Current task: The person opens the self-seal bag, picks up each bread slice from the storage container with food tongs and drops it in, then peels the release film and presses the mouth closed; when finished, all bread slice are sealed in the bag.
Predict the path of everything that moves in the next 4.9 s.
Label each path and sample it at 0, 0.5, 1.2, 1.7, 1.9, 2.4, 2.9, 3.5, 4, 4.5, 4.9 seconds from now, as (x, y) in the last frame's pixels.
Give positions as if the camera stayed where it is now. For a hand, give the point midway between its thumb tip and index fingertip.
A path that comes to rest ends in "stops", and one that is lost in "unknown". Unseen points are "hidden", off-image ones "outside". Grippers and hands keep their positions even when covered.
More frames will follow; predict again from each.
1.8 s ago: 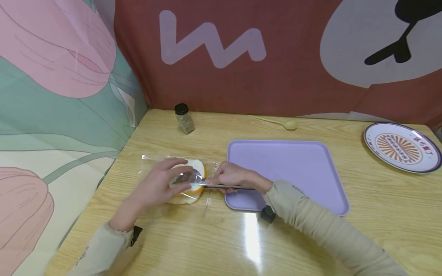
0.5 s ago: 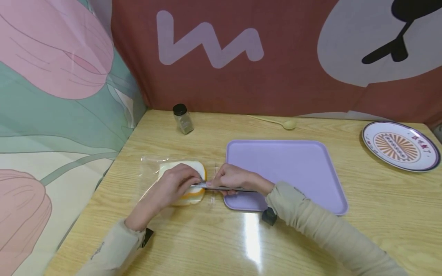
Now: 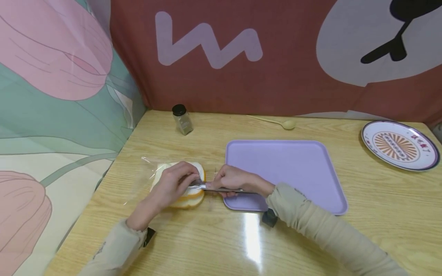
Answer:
metal food tongs: (215, 189) (219, 188) (213, 190) (218, 187) (221, 186) (246, 182) (294, 175) (336, 168) (392, 209) (384, 207) (390, 212)
clear self-seal plastic bag: (177, 184) (179, 182) (180, 183) (184, 184) (187, 184) stops
white bread slice with orange crust: (181, 181) (184, 177) (183, 178) (187, 182) (192, 181) (191, 182) (192, 182) (193, 182) (192, 183) stops
white bread slice with orange crust: (181, 193) (183, 191) (183, 191) (187, 193) stops
left hand: (200, 177) (200, 179) (198, 178) (193, 175) (192, 177) (194, 177) (205, 181) (199, 179) (199, 174) (204, 164) (215, 165)
right hand: (215, 192) (214, 190) (212, 193) (218, 191) (223, 190) (254, 188) (298, 182) (338, 175) (388, 209) (361, 186) (240, 207)

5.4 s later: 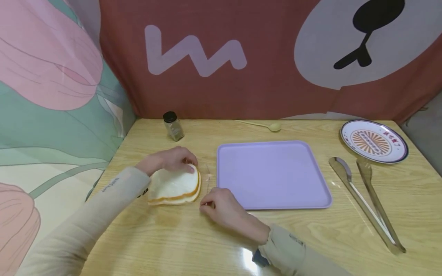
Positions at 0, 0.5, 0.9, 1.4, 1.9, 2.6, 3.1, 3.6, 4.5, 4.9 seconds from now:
left hand: (198, 170) (195, 163) (199, 161) (203, 162) (201, 159) (194, 162) (197, 164) stops
right hand: (202, 208) (205, 194) (207, 162) (206, 159) (207, 159) (205, 161) (206, 159) (204, 158) stops

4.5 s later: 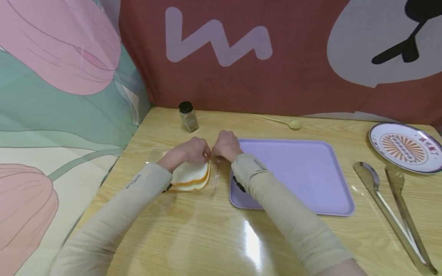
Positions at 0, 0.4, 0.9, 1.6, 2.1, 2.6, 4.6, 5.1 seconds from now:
right hand: (219, 150) (218, 151) (218, 153) (224, 149) (218, 152) (218, 151) (400, 164) (392, 171)

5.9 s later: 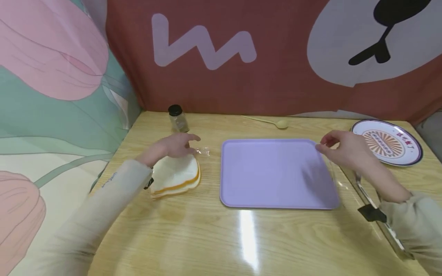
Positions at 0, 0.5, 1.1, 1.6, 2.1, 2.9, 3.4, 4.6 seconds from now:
clear self-seal plastic bag: (176, 174) (176, 174) (177, 174) (177, 174) (177, 175) (178, 174) (178, 173) (226, 155)
white bread slice with orange crust: (175, 173) (175, 173) (176, 173) (176, 173) (176, 174) (177, 172) (176, 172) (224, 156)
white bread slice with orange crust: (177, 182) (177, 182) (177, 181) (178, 181) (178, 182) (178, 181) (178, 180) (226, 148)
thin clear release film strip: (338, 173) (344, 180) (350, 186) stops
left hand: (199, 145) (200, 142) (200, 146) (199, 146) (204, 150) (199, 152) (197, 151) (192, 132)
right hand: (323, 146) (290, 155) (353, 154) (344, 142) (236, 183) (196, 191) (197, 188) (274, 143)

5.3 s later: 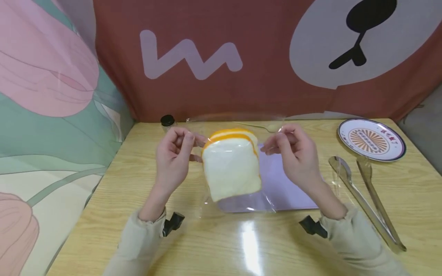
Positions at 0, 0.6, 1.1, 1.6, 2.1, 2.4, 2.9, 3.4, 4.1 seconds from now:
clear self-seal plastic bag: (231, 166) (225, 169) (234, 174) (236, 184) (234, 188) (238, 187) (239, 181) (227, 180) (192, 202)
white bread slice with orange crust: (231, 167) (226, 172) (235, 178) (235, 185) (234, 187) (238, 186) (239, 182) (227, 182) (191, 201)
white bread slice with orange crust: (231, 159) (223, 164) (233, 169) (236, 177) (234, 181) (239, 180) (239, 174) (225, 173) (195, 197)
left hand: (195, 137) (196, 139) (199, 146) (203, 150) (196, 150) (199, 156) (203, 161) (198, 167) (170, 168)
right hand: (278, 135) (269, 139) (269, 141) (274, 147) (277, 154) (283, 155) (276, 157) (257, 159) (216, 168)

